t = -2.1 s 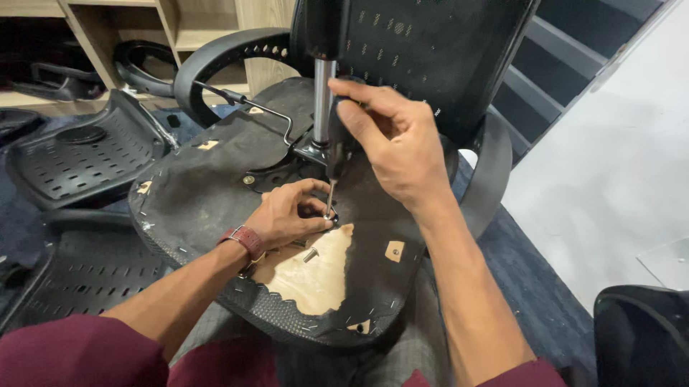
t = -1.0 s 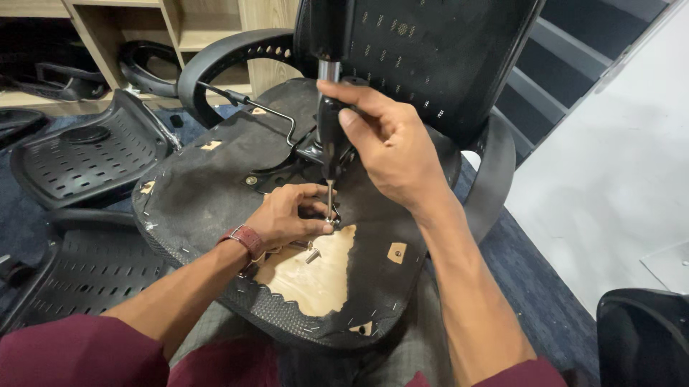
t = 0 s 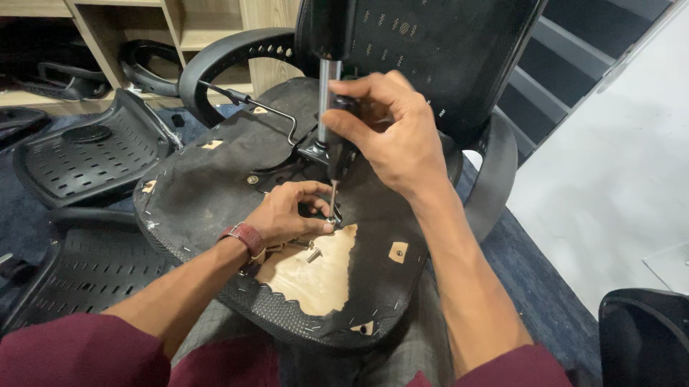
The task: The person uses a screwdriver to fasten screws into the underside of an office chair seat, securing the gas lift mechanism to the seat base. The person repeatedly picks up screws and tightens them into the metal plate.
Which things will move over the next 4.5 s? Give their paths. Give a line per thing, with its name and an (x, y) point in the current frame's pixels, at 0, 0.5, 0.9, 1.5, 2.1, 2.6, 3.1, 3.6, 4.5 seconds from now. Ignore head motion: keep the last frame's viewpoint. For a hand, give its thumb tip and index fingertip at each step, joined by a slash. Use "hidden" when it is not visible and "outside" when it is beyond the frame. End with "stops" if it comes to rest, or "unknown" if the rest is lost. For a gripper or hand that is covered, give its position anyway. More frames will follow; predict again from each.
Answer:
black-handled screwdriver: (338, 158) (321, 163) (321, 156) (337, 160) (339, 161) (334, 163) (338, 161) (334, 164) (312, 164)
left hand: (327, 232)/(333, 196) (317, 223)/(324, 195) (329, 200)/(327, 194) (328, 201)/(340, 201) (339, 195)/(345, 183) (334, 192)/(339, 191) (332, 191)/(334, 198) (340, 204)/(342, 180) (328, 211)/(308, 185)
right hand: (324, 118)/(330, 88) (310, 131)/(301, 106) (323, 112)/(309, 92) (336, 130)/(343, 109) (319, 104)/(344, 110) (319, 139)/(325, 115) (317, 115)/(307, 94) (308, 145)/(324, 116) (305, 143)/(282, 108)

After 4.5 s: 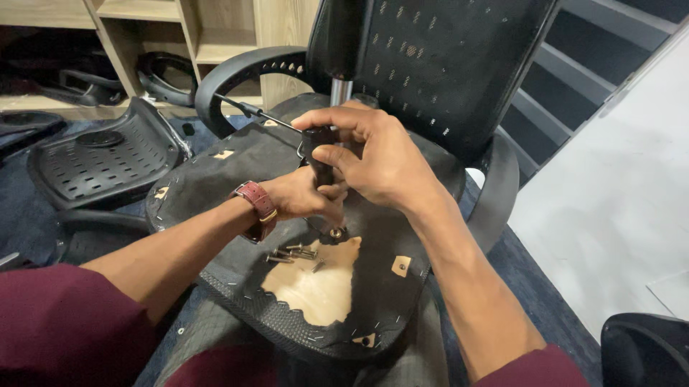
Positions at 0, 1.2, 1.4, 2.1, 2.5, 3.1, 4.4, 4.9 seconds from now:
black-handled screwdriver: (324, 177) (342, 172) stops
left hand: (337, 223)/(318, 197) (326, 236)/(337, 220) (330, 238)/(338, 226) (327, 236)/(341, 217) (329, 238)/(340, 221) (336, 233)/(338, 222) stops
right hand: (320, 158)/(299, 124) (340, 145)/(336, 112) (341, 140)/(341, 112) (351, 135)/(343, 113) (348, 138)/(340, 113) (342, 146)/(348, 109) (334, 165)/(336, 105) (326, 156)/(333, 108)

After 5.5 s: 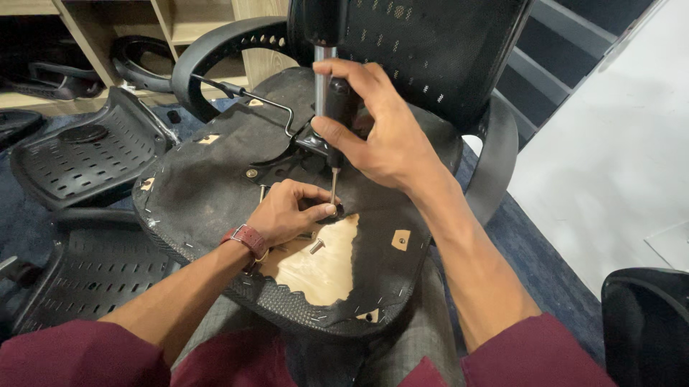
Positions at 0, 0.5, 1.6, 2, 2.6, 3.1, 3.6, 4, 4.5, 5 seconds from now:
black-handled screwdriver: (336, 148) (341, 146) (350, 148) (337, 147) (326, 149) (331, 150) (342, 149) (333, 152) (339, 147) (331, 150)
right hand: (319, 126)/(321, 71) (336, 100)/(326, 60) (347, 102)/(347, 74) (334, 107)/(331, 71) (318, 117)/(301, 76) (313, 122)/(312, 75) (337, 114)/(341, 76) (320, 132)/(319, 83) (327, 121)/(320, 79) (317, 124)/(310, 73)

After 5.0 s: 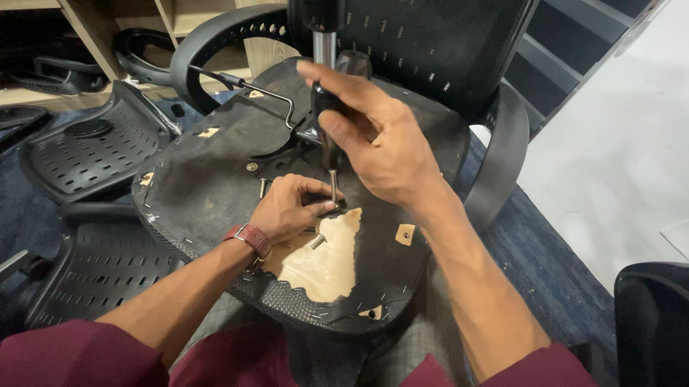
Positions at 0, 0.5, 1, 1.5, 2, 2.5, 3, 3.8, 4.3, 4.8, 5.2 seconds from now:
right hand: (314, 117)/(306, 62) (313, 135)/(313, 79) (303, 116)/(304, 58) (318, 110)/(306, 63) (312, 134)/(318, 72) (311, 115)/(319, 70) (318, 109)/(310, 51) (309, 120)/(321, 76) (320, 104)/(321, 59) (335, 106)/(333, 66) (339, 96)/(329, 61)

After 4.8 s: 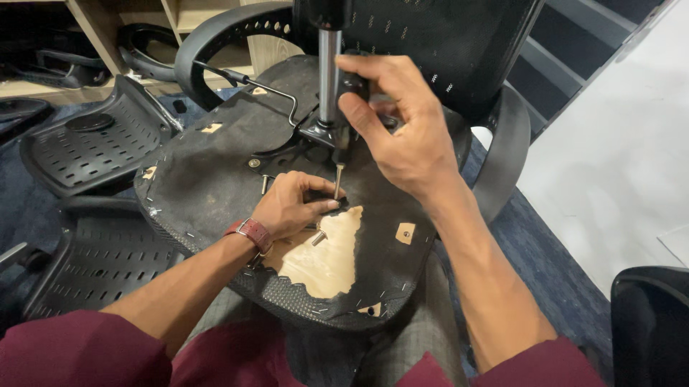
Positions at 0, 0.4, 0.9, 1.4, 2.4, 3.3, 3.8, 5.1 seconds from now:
black-handled screwdriver: (344, 138) (345, 138) (343, 141) (332, 141) (330, 147) (345, 137) stops
right hand: (341, 103)/(340, 62) (345, 92)/(336, 57) (328, 101)/(332, 63) (331, 125)/(307, 63) (314, 141)/(315, 85) (328, 111)/(344, 64) (329, 102)/(345, 62) (343, 112)/(349, 60)

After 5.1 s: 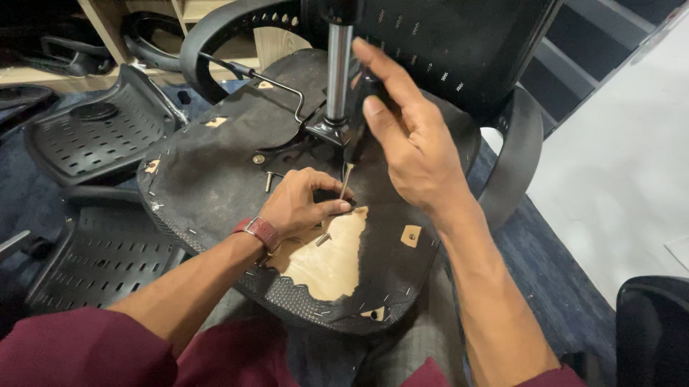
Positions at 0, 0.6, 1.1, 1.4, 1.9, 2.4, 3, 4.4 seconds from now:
right hand: (351, 111)/(360, 56) (347, 97)/(356, 38) (345, 105)/(356, 40) (358, 106)/(357, 50) (327, 112)/(323, 70) (342, 125)/(349, 85) (334, 112)/(350, 71) (335, 123)/(328, 74)

